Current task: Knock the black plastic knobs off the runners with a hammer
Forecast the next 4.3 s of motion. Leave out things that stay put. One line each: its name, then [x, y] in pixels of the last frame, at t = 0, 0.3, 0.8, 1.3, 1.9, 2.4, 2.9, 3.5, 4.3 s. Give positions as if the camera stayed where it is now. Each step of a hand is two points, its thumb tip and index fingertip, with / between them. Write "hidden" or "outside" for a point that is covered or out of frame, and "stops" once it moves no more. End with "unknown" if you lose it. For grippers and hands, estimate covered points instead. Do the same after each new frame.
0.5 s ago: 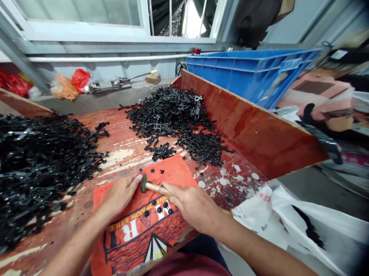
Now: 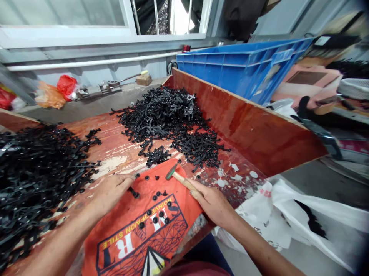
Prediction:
small hammer with wooden handle: [183, 180] [182, 180] [168, 169] [159, 171] [145, 165] [128, 178] [124, 192] [149, 175] [131, 185]
black plastic runner with knobs: [132, 191] [140, 189] [140, 190] [140, 190] [126, 210] [114, 215] [100, 225] [110, 223] [126, 212]
left hand: [134, 177]/[135, 189] [141, 175]/[141, 188] [142, 177]/[144, 185] [142, 177]/[141, 190] [130, 203]/[122, 210] [99, 229]/[107, 221] [100, 212]/[94, 214] [117, 213]/[120, 219] [135, 217]/[133, 214]
right hand: [193, 189]/[183, 176] [193, 189]/[184, 177] [182, 178]/[173, 163] [172, 182]/[164, 167] [152, 177]/[156, 174] [141, 191]/[140, 192] [132, 198]/[137, 196] [159, 192]/[159, 193] [139, 208]/[139, 209]

